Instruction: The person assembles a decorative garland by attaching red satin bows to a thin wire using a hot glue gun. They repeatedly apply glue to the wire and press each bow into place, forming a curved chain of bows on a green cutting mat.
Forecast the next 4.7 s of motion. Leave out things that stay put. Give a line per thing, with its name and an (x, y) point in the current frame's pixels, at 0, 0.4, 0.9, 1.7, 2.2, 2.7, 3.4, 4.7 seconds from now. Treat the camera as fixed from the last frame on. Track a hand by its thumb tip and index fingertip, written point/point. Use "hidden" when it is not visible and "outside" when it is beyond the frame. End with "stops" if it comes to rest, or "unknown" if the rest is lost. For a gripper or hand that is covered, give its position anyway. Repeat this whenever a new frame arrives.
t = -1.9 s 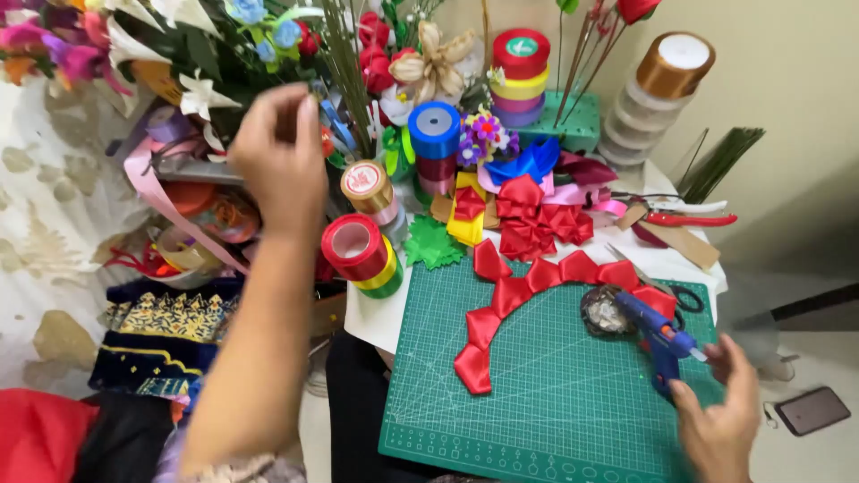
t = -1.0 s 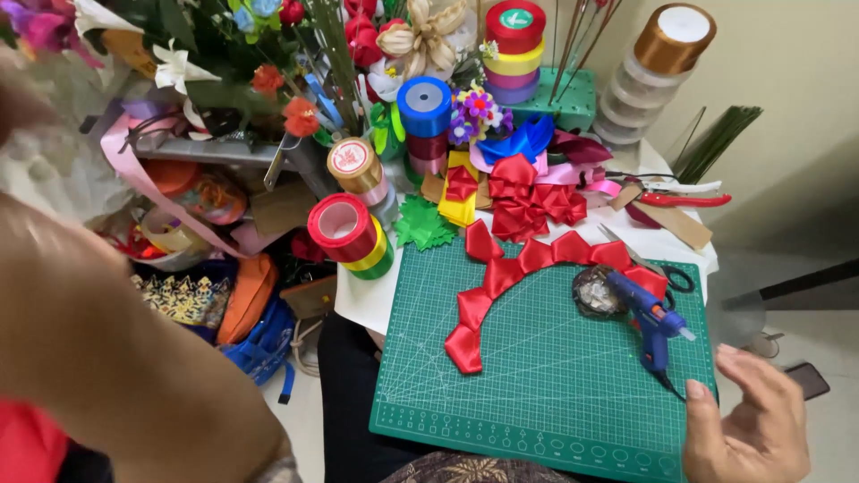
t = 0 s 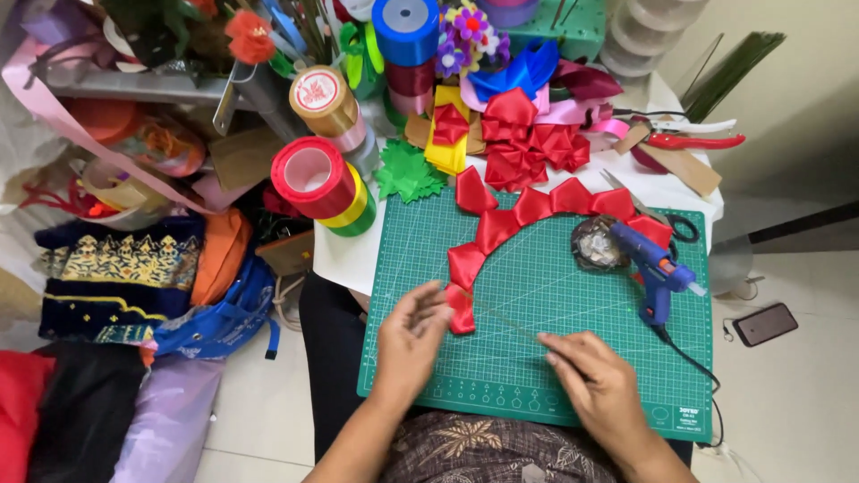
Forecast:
thin green floral wire: (553, 343) (566, 337) (555, 342) (540, 346) (538, 346) (541, 349) (538, 350) (525, 343)
chain of red satin bows: (532, 208) (524, 207) (511, 223) (506, 221) stops
left hand: (451, 315)/(443, 286) (451, 319)/(437, 294) (407, 301)/(390, 267) (413, 301)/(396, 267) (413, 300)/(397, 269) (411, 305)/(406, 285) (405, 318)/(412, 323) (422, 316)/(409, 323)
right hand: (549, 362)/(539, 336) (566, 349)/(551, 325) (538, 349)/(521, 328) (496, 346)/(475, 331) (491, 342)/(469, 330) (498, 347)/(472, 331) (490, 349)/(471, 332) (437, 339)/(429, 328)

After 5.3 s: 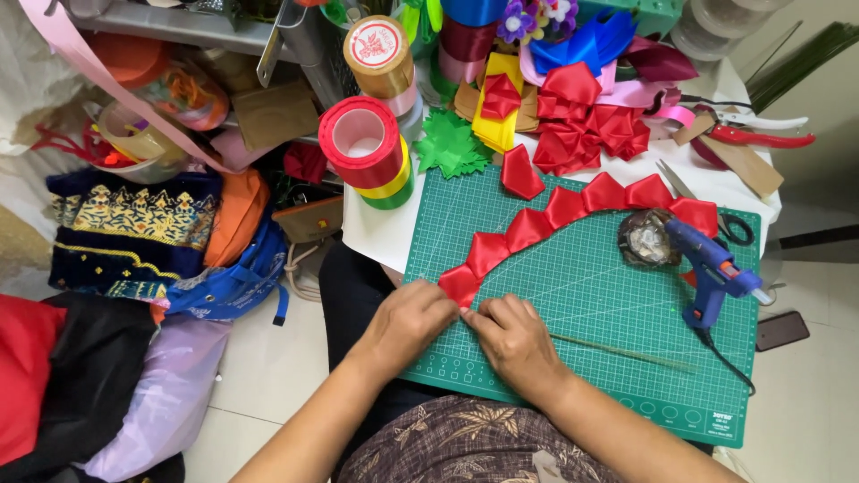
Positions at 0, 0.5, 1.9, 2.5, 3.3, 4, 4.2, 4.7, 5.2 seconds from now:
thin green floral wire: (566, 338) (568, 338) (563, 344) (563, 342) (563, 345) (563, 347) (563, 349) (565, 355) (564, 358)
left hand: (457, 313)/(454, 307) (452, 309)/(457, 309) (461, 293)/(451, 299) (457, 304)/(451, 309) (456, 300)/(449, 307) (459, 297)/(446, 306) (456, 300)/(450, 304) (462, 288)/(449, 298) (464, 294)/(454, 301)

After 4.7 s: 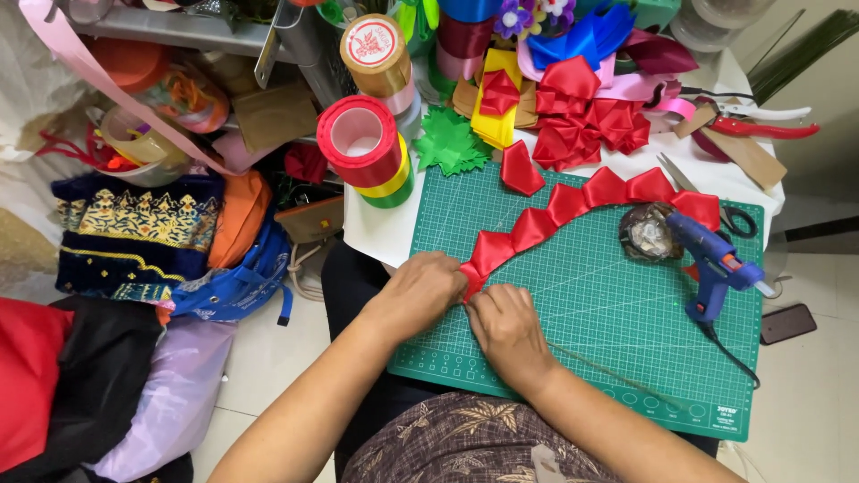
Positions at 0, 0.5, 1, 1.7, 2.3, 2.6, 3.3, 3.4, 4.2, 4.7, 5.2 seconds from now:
thin green floral wire: (566, 352) (566, 354) (567, 353) (576, 344) (571, 338) (574, 337) (573, 334) (574, 340) stops
left hand: (463, 287)/(450, 296) (465, 293)/(455, 299) (460, 299)/(451, 303) (462, 291)/(453, 300) (451, 277)/(448, 290) (459, 289)/(455, 293) (466, 286)/(457, 293) (466, 288)/(454, 292) (463, 288)/(456, 289) (467, 281)/(456, 285) (468, 284)/(463, 284)
right hand: (469, 305)/(473, 307) (470, 308)/(474, 309) (471, 303)/(475, 304) (498, 317)/(494, 308) (496, 315)/(474, 299) (493, 315)/(475, 300) (501, 320)/(499, 312) (508, 320)/(505, 316) (514, 327)/(506, 304) (507, 322)/(507, 308) (509, 315)/(505, 308)

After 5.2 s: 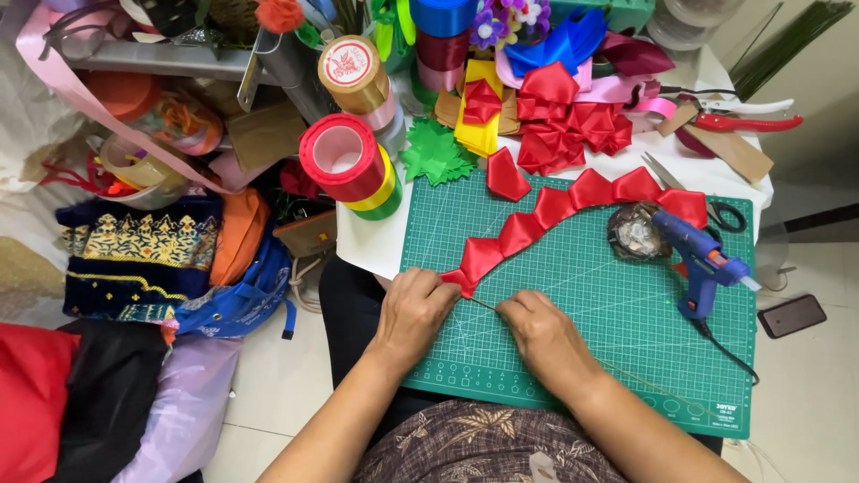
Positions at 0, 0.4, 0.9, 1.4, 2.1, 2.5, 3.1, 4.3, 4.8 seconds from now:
left hand: (459, 289)/(454, 290) (466, 282)/(451, 289) (462, 288)/(456, 290) (465, 283)/(458, 285) (464, 274)/(467, 278) (471, 270)/(470, 269) (466, 272)/(468, 267) (467, 264)/(464, 262) (468, 303)/(472, 291)
right hand: (502, 318)/(498, 312) (498, 317)/(496, 315) (502, 302)/(502, 308) (502, 305)/(500, 308) (502, 301)/(502, 304) (504, 305)/(504, 307) (506, 305)/(506, 311) (512, 299)/(505, 306) (512, 307)/(503, 307)

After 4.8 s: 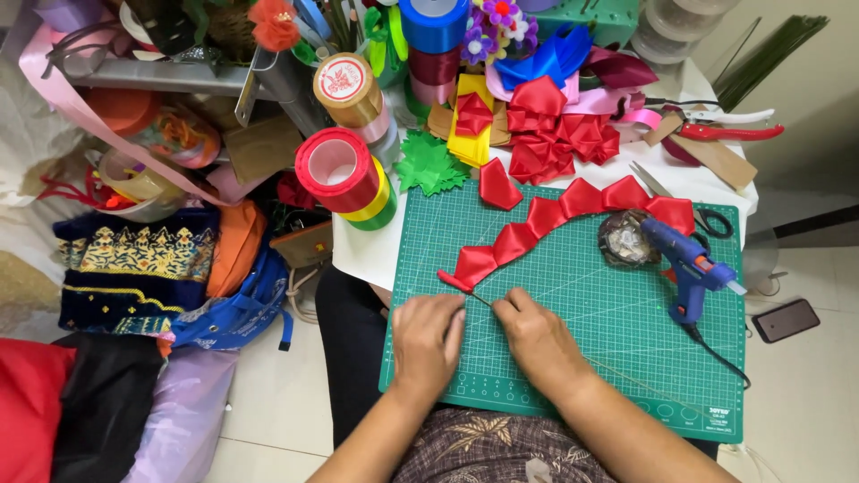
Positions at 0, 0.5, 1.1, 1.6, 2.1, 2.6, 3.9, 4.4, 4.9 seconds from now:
blue hot glue gun: (691, 264) (691, 264) (691, 264) (691, 264) (688, 259) (552, 297) (530, 294) (542, 287) (549, 280)
thin green floral wire: (566, 346) (569, 350) (569, 351) (565, 353) (566, 357) (556, 356) (548, 352) stops
right hand: (505, 313)/(496, 314) (506, 323)/(496, 312) (509, 324)/(497, 310) (589, 326)/(597, 330) (666, 275)/(692, 296) (551, 318)/(549, 305) (527, 315)/(532, 298) (540, 308)/(549, 293) (545, 303)/(555, 285)

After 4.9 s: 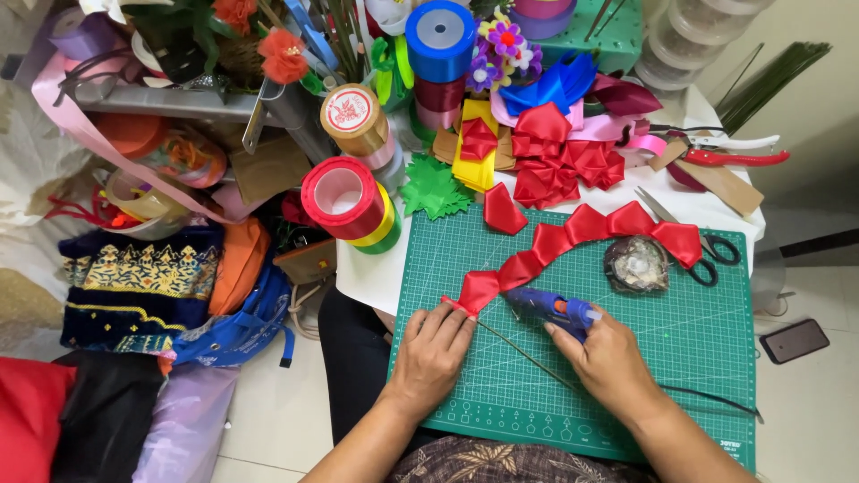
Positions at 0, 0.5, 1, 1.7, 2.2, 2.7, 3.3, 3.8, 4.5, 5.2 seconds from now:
blue hot glue gun: (556, 309) (682, 289) (690, 289) stops
thin green floral wire: (558, 378) (566, 386) (571, 387) (569, 380) (591, 407) (589, 414) (594, 418) (593, 417) (589, 409) (600, 401)
chain of red satin bows: (550, 241) (553, 240) (553, 241) (552, 241) (556, 273) stops
left hand: (459, 332)/(472, 318) (461, 330)/(472, 318) (461, 329)/(471, 318) (460, 323)/(470, 317) (472, 373)/(485, 369) (471, 372)/(483, 364) (477, 371)/(482, 366) (476, 366)/(480, 364) (477, 356)/(473, 361) (471, 355)/(460, 365)
right hand: (551, 331)/(561, 312) (661, 307)/(686, 304) (676, 320)/(738, 280) (557, 385)/(556, 372) (580, 415)/(578, 401) (572, 419)/(568, 404) (496, 391)/(491, 373) (488, 380)/(489, 372) (487, 370)/(491, 371) (535, 396)/(531, 380)

